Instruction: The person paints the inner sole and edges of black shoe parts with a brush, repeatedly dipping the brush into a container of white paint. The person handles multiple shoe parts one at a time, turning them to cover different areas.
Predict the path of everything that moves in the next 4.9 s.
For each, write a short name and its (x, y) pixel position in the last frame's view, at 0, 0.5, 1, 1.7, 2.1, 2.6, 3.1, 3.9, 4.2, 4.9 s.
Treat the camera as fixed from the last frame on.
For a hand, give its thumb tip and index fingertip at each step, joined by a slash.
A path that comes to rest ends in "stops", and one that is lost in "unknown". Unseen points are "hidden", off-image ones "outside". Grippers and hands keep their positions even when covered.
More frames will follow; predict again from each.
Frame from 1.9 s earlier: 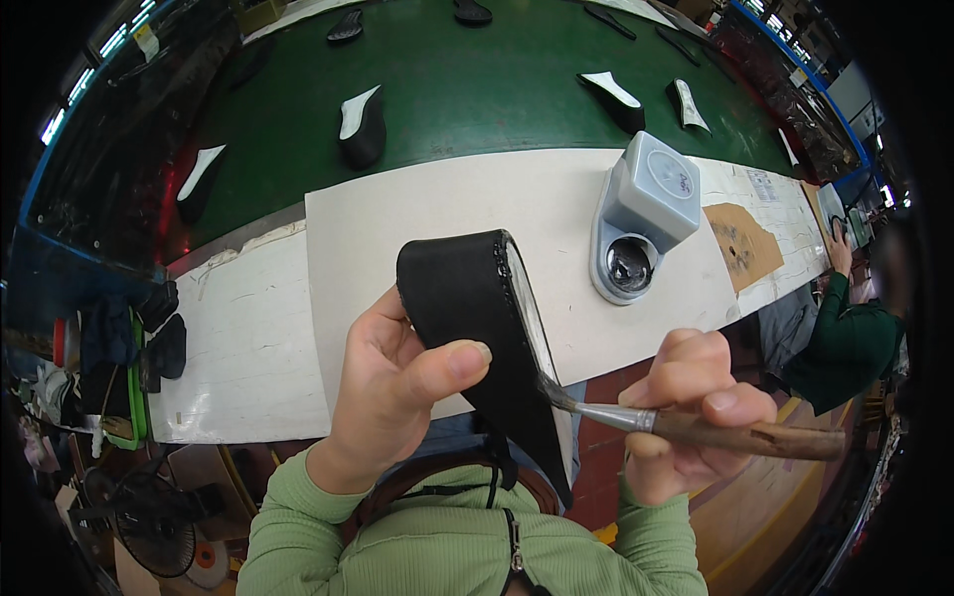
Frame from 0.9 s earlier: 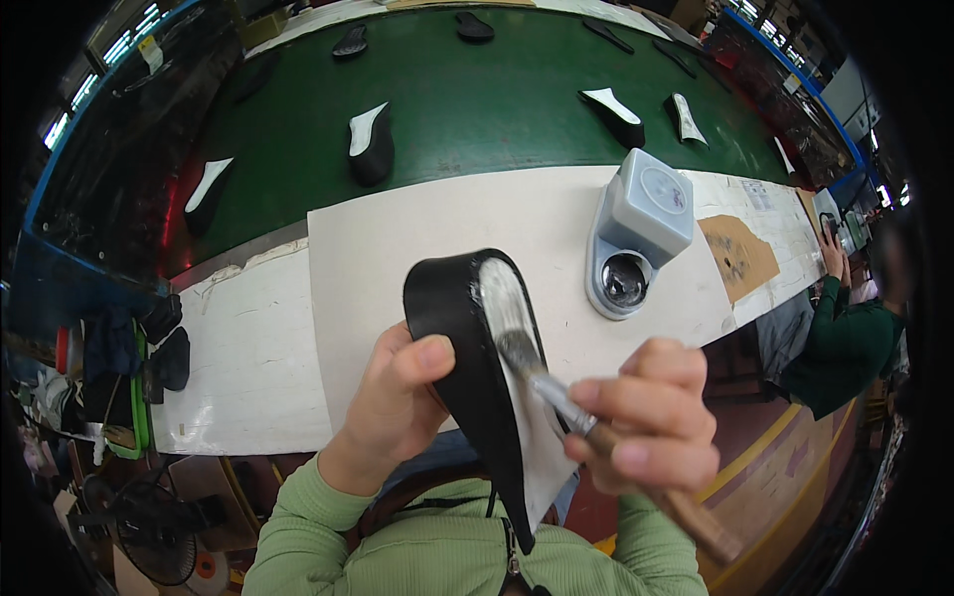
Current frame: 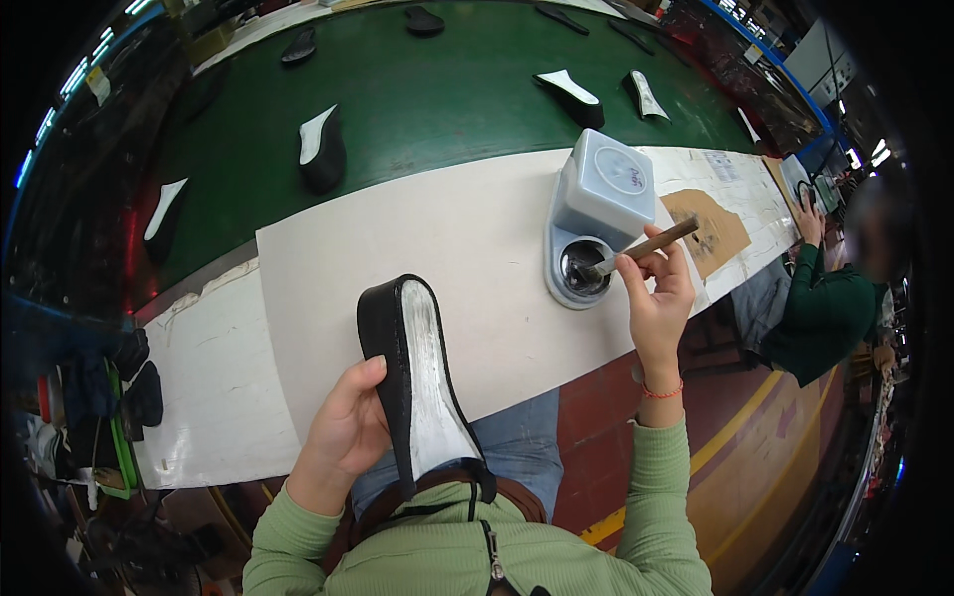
wooden-handled brush: (638, 250) (616, 289) (592, 344) (632, 386) (628, 403) (626, 413) (625, 423) (628, 451) (626, 464) (602, 522)
black wedge sole with white inside: (414, 380) (426, 349) (439, 348) (419, 341) (401, 329) (381, 323) (375, 317) (374, 309) (382, 307) (393, 307)
left hand: (374, 357)/(416, 334) (394, 346)/(423, 319) (408, 371)/(452, 313) (412, 395)/(431, 303) (419, 402)/(407, 301) (407, 403)/(383, 298) (400, 392)/(376, 293) (382, 362)/(371, 284) (377, 343)/(376, 285) (377, 318)/(396, 292)
right hand: (624, 258)/(645, 230) (623, 287)/(617, 250) (585, 370)/(609, 266) (608, 416)/(697, 314) (585, 429)/(694, 341) (568, 437)/(683, 359) (559, 445)/(674, 375) (556, 469)/(665, 409) (548, 478)/(659, 436) (528, 518)/(628, 525)

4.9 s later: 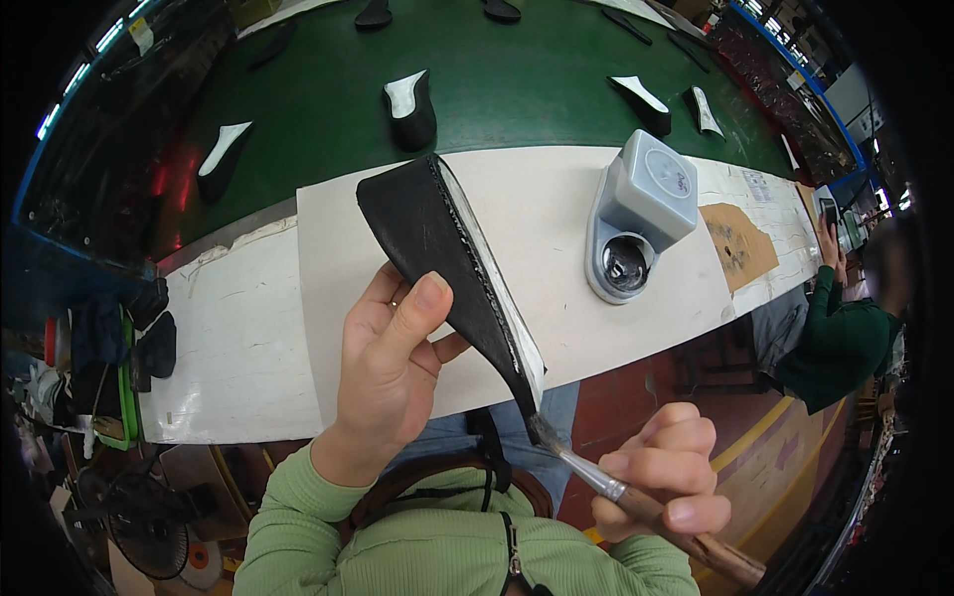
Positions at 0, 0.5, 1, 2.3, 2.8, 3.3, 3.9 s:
wooden-handled brush: (641, 504) (715, 424) (673, 402) (618, 494) (574, 493) (606, 462) (725, 287)
black wedge sole with white inside: (447, 271) (462, 283) (470, 287) (463, 297) (452, 291) (439, 270) (483, 173)
left hand: (434, 278)/(449, 258) (451, 290)/(461, 257) (486, 333)/(458, 256) (403, 261)/(468, 239) (390, 256)/(469, 230) (382, 236)/(453, 205) (437, 145)/(481, 141)
right hand: (564, 498)/(669, 506) (657, 466)/(749, 401) (601, 413)/(707, 370) (576, 499)/(612, 495) (540, 479)/(556, 486) (561, 468)/(584, 464) (727, 291)/(730, 275)

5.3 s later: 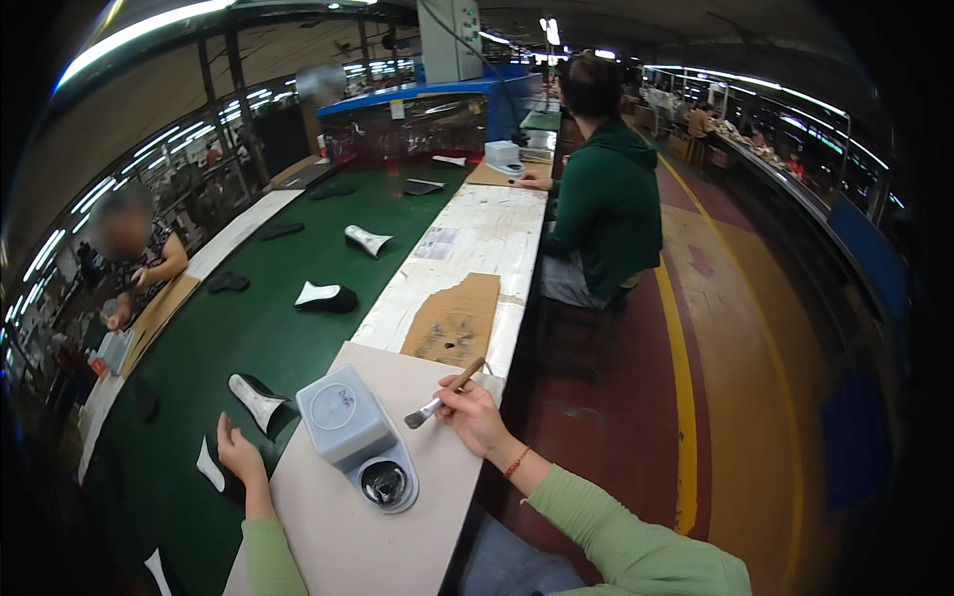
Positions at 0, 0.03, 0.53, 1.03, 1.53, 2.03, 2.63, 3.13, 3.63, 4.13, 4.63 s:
left hand: (230, 428)/(223, 414) (233, 434)/(224, 419) (245, 533)/(233, 519) (252, 535)/(241, 522) (253, 535)/(244, 522) outside unknown
right hand: (445, 394)/(443, 384) (445, 393)/(442, 383) (445, 382)/(443, 374) stops

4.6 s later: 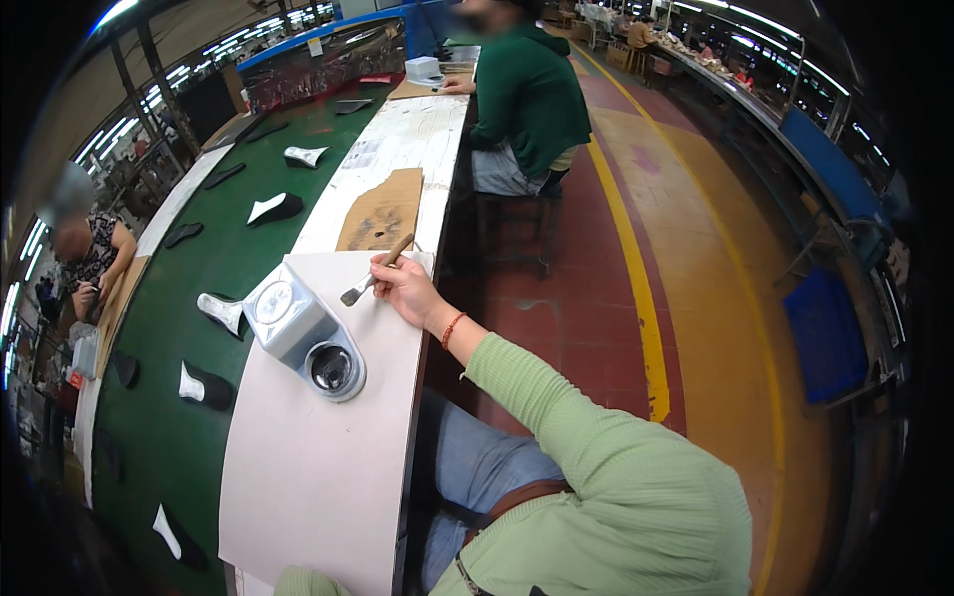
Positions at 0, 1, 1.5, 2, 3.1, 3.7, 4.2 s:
wooden-handled brush: (377, 270) (386, 270) (398, 262) (403, 259) (404, 259) (404, 254) (409, 248)
right hand: (376, 265)/(374, 262) (388, 265)/(383, 259) (400, 258)/(392, 251) (406, 251)/(398, 248) (409, 250)/(398, 248) (410, 245)/(397, 243) (413, 242)/(399, 241)

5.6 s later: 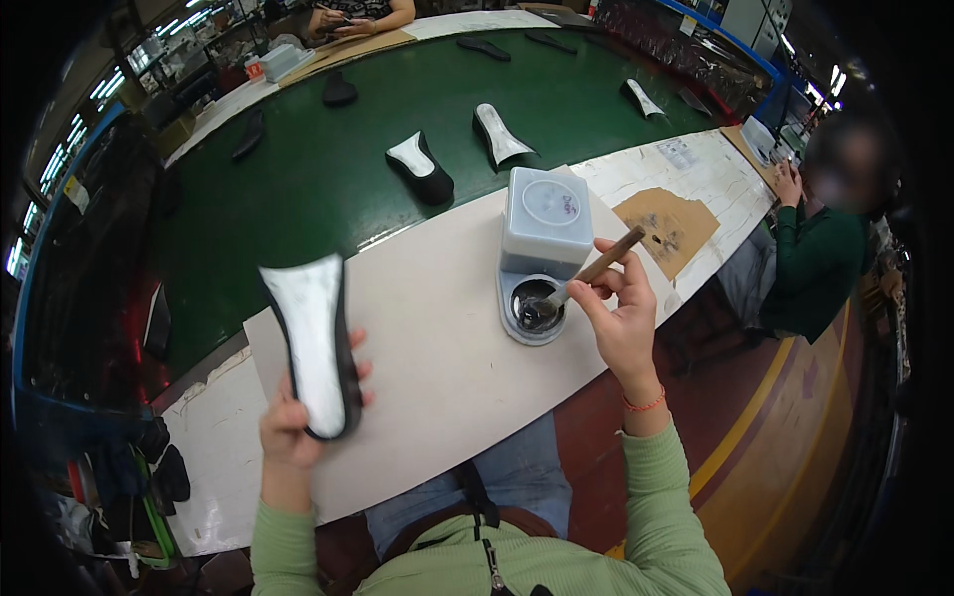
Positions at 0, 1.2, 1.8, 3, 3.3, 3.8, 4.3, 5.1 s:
wooden-handled brush: (589, 273) (550, 394) (560, 424) (562, 397) (554, 403) (541, 480) (521, 489) (514, 477)
black wedge sole with white inside: (316, 346) (442, 459) (433, 480) (414, 520) (415, 516) (414, 510) (387, 499) (391, 495)
left hand: (301, 405)/(327, 321) (436, 463)/(421, 369) (428, 495)/(406, 375) (439, 525)/(447, 460) (438, 520)/(450, 453) (436, 515)/(417, 426) (436, 497)/(393, 424) (433, 491)/(416, 410)
right hand: (575, 286)/(596, 242) (509, 410)/(592, 361) (529, 452)/(606, 360) (534, 421)/(623, 289) (522, 436)/(627, 289) (467, 483)/(610, 419) (458, 494)/(624, 445) (461, 482)/(597, 435)

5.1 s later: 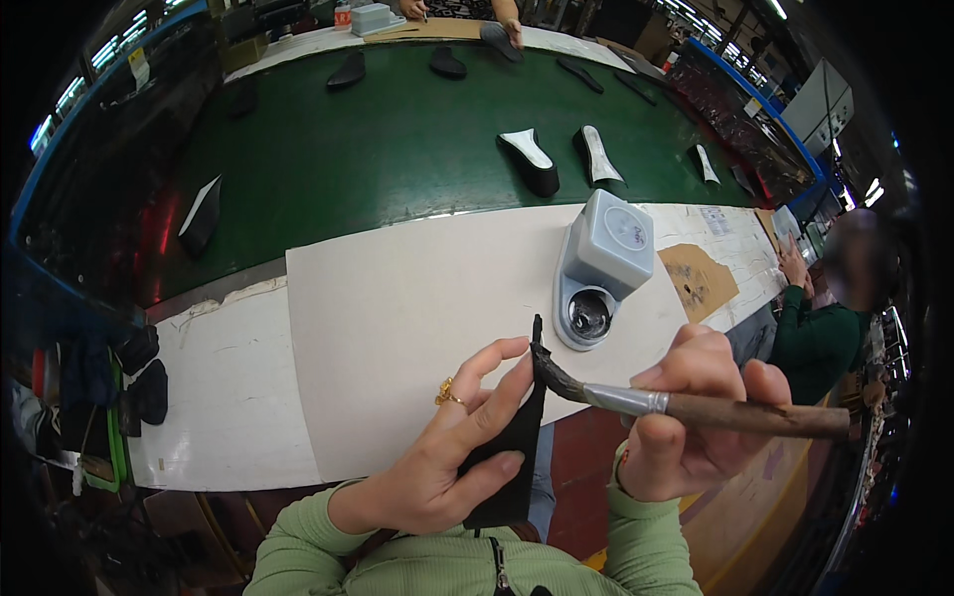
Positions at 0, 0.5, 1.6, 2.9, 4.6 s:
wooden-handled brush: (689, 407) (683, 419) (662, 438) (639, 297) (639, 400)
black wedge sole with white inside: (508, 447) (512, 454) hidden (469, 410) (502, 434)
right hand: (613, 425)/(763, 362) (607, 436)/(751, 382) (580, 455)/(716, 420) (626, 305)/(654, 273) (613, 415)/(698, 348)

